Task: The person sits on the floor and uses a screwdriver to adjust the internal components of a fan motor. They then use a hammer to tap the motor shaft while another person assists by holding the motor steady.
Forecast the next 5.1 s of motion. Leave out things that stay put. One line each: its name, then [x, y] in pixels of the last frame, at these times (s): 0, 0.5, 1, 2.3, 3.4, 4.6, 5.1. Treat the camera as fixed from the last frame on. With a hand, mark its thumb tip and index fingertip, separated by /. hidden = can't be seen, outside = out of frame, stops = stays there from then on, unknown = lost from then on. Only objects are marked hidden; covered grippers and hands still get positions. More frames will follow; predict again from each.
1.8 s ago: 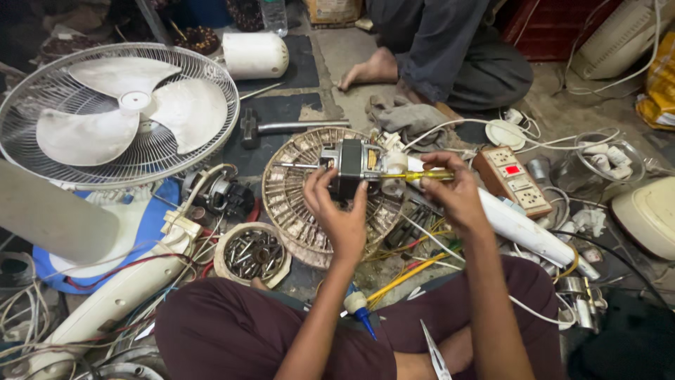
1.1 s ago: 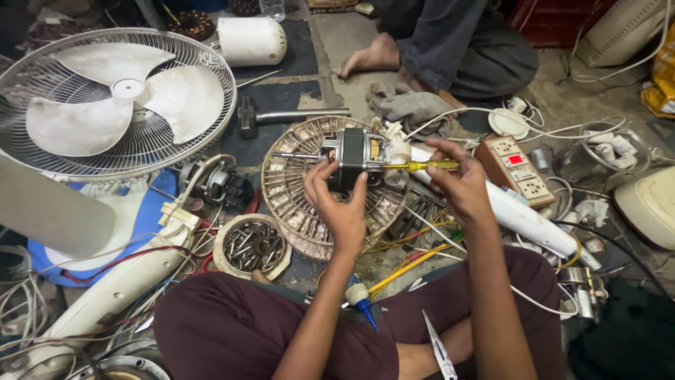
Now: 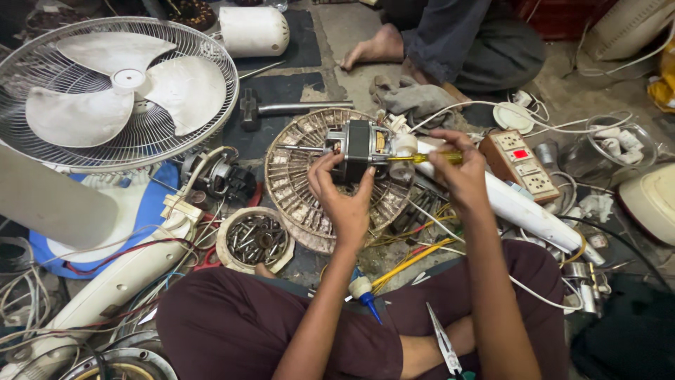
fan motor with white gearbox: [363, 146] [363, 146] [363, 146] [365, 146] [365, 146] [370, 146] [376, 135]
small yellow screwdriver: [424, 158] [424, 162] [424, 163] [412, 170] [415, 171] hidden hidden
long thin metal bolt: hidden hidden hidden hidden hidden [370, 226] [451, 199]
left hand: [372, 171]/[342, 159] [370, 172]/[342, 154] [362, 169]/[343, 155] [362, 169]/[346, 157] [361, 169]/[345, 157] [380, 182]/[349, 130] [381, 165]/[366, 106]
right hand: [429, 158]/[436, 136] [430, 168]/[435, 150] [435, 159]/[439, 151] [419, 171]/[421, 174] [420, 171]/[421, 170] [378, 228]/[381, 217] [439, 196]/[435, 196]

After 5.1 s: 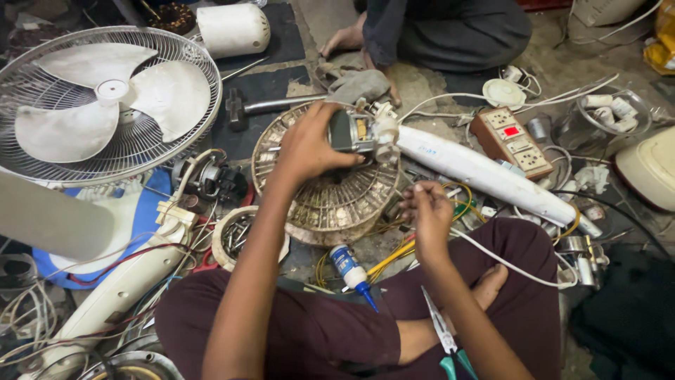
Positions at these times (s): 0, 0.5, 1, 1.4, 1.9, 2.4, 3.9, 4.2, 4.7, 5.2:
fan motor with white gearbox: [350, 132] [348, 135] [353, 136] [350, 152] [333, 213] [320, 227] [321, 217] [318, 217] [318, 219] [325, 217]
white plastic fan stand column: [485, 173] [485, 173] [482, 173] [501, 145] [432, 159] [451, 165] stops
long thin metal bolt: [430, 190] hidden hidden hidden hidden hidden [356, 199] [354, 203] [351, 202] [344, 200]
left hand: [357, 162]/[339, 104] [357, 166]/[337, 108] [359, 168]/[342, 111] [355, 187]/[343, 123] [327, 245]/[316, 199] [342, 260]/[307, 221] [335, 254]/[299, 187] [334, 255]/[297, 188] [333, 256]/[295, 189] [324, 199]/[302, 184]
right hand: [419, 187]/[415, 187] [451, 133]/[441, 126] [430, 172]/[433, 130] [475, 156]/[503, 102] [413, 179]/[399, 129] [455, 139]/[450, 127] [374, 202]/[375, 187] [368, 206]/[370, 191] [366, 201]/[372, 185] [362, 202]/[372, 185]

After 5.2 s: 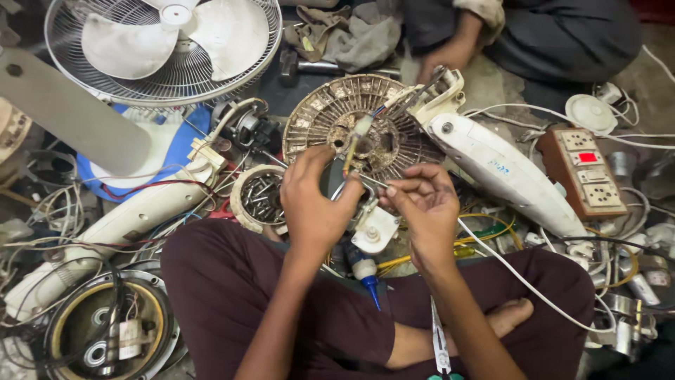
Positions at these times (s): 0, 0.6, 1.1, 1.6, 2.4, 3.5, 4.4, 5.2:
fan motor with white gearbox: [348, 195] [351, 201] [360, 203] [358, 207] [358, 209] [364, 200] stops
small yellow screwdriver: [464, 252] hidden hidden hidden [432, 225] [445, 198] stops
left hand: [352, 176]/[332, 154] [355, 177]/[335, 150] [364, 178]/[353, 157] [371, 173]/[359, 166] [369, 169]/[360, 164] [368, 161]/[359, 157] [371, 166]/[360, 162] [373, 161]/[363, 157]
right hand: [393, 189]/[408, 172] [385, 179]/[386, 162] [455, 248]/[455, 241] [460, 258]/[456, 241] [439, 231]/[440, 221] [436, 206]/[464, 192] [449, 202]/[465, 187] [445, 200]/[456, 183]

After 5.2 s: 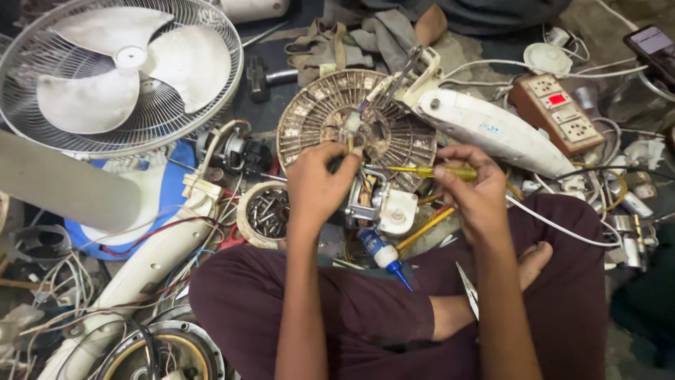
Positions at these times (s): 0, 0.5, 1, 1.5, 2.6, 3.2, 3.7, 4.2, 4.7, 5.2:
left hand: [357, 154]/[347, 152] [340, 143]/[342, 148] [318, 142]/[319, 142] [306, 144]/[320, 142] [309, 142]/[326, 148] [307, 143]/[326, 148] [308, 144]/[327, 150] stops
right hand: [434, 173]/[439, 154] [443, 166]/[454, 158] [443, 165]/[455, 158] [438, 168]/[448, 155] [434, 169]/[441, 150] [432, 178]/[445, 150] [430, 180]/[443, 151] [432, 182]/[447, 155] [433, 182]/[446, 164] [436, 169]/[448, 156]

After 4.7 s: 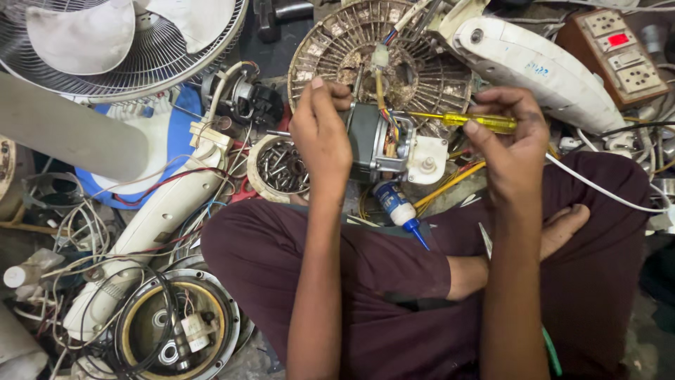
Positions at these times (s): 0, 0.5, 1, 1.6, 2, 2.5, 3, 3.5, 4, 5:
small yellow screwdriver: [460, 120] [457, 120] [456, 124] [460, 118] [457, 115] [440, 111] [437, 113] [432, 118] [440, 113] [433, 119]
left hand: [316, 82]/[340, 90] [316, 81]/[341, 92] [316, 80]/[342, 89] [314, 82]/[339, 92] [311, 80]/[337, 89] [333, 103]/[347, 97] [337, 100]/[356, 93] [338, 102]/[354, 98] [342, 105]/[360, 100] [363, 102]/[362, 103]
right hand: [465, 130]/[483, 107] [471, 114]/[487, 98] [485, 104]/[499, 105] [461, 128]/[478, 99] [468, 109]/[493, 90] [458, 124]/[447, 109] [442, 122]/[447, 103] [434, 114]/[444, 144] [445, 117]/[447, 100] [446, 123]/[444, 130]

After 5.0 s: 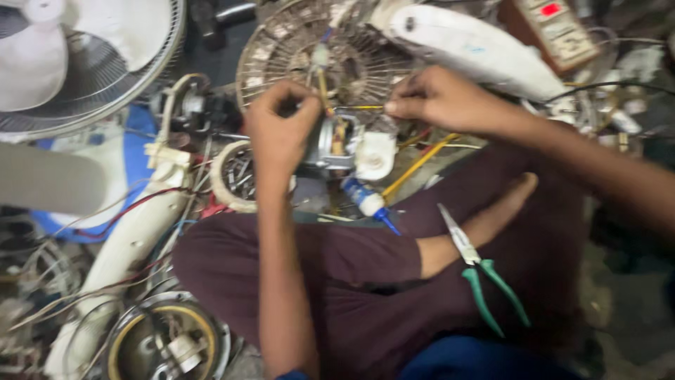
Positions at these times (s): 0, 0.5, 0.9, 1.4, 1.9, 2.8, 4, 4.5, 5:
fan motor with white gearbox: [330, 142] [312, 136] [312, 115] [306, 117] [306, 117] [306, 117] [306, 117] [297, 104] [302, 105]
small yellow screwdriver: [386, 108] [449, 173] [449, 173] [449, 173] [449, 173] [449, 173] [449, 173] hidden hidden
long yellow screwdriver with green handle: [422, 160] [422, 160] [422, 160] [422, 160] [422, 160] [473, 136] [597, 182] [422, 226] [413, 246]
left hand: [311, 100]/[311, 101] [302, 73]/[293, 93] [302, 47]/[298, 66] [282, 33]/[286, 53] [219, 47]/[234, 66] [181, 95]/[198, 100] [447, 277]/[428, 237] [348, 160]/[339, 172] [339, 158]/[340, 173]
right hand: [399, 110]/[399, 116] [369, 199]/[391, 129] [338, 162]/[375, 123] [543, 101]/[541, 99] [503, 120]/[488, 94] [506, 101]/[500, 97] [568, 246]/[560, 218] [562, 258]/[547, 222] [536, 265]/[532, 231]

